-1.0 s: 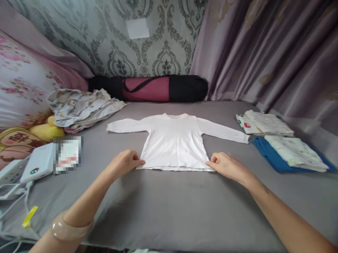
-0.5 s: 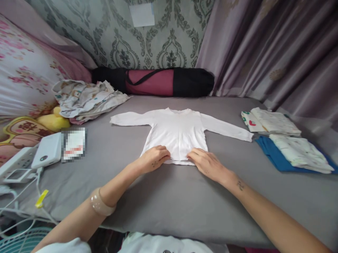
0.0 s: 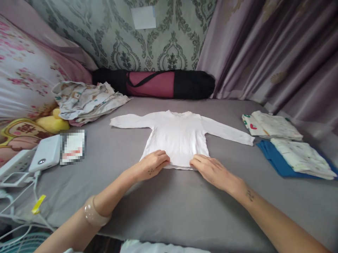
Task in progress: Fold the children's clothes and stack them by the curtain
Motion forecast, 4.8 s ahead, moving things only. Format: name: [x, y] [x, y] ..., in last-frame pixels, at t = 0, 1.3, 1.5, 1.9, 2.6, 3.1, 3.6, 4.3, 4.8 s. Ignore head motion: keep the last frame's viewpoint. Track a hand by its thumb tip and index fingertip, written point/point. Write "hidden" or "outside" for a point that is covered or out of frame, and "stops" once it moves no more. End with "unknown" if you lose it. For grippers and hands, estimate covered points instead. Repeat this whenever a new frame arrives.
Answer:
left hand: [169, 162]/[169, 166] [198, 155]/[197, 145] [203, 159]/[199, 146] [146, 132]/[148, 135] [150, 127]/[149, 128] [151, 127]/[151, 128] [148, 126]/[149, 125] [172, 137]/[171, 128] [162, 164]/[169, 152]
right hand: [195, 166]/[195, 171] [208, 144]/[209, 146] [207, 156]/[209, 155] [191, 144]/[192, 150] [153, 141]/[155, 133] [153, 141]/[155, 132] [153, 141]/[154, 133] [187, 135]/[184, 126] [193, 172]/[184, 157]

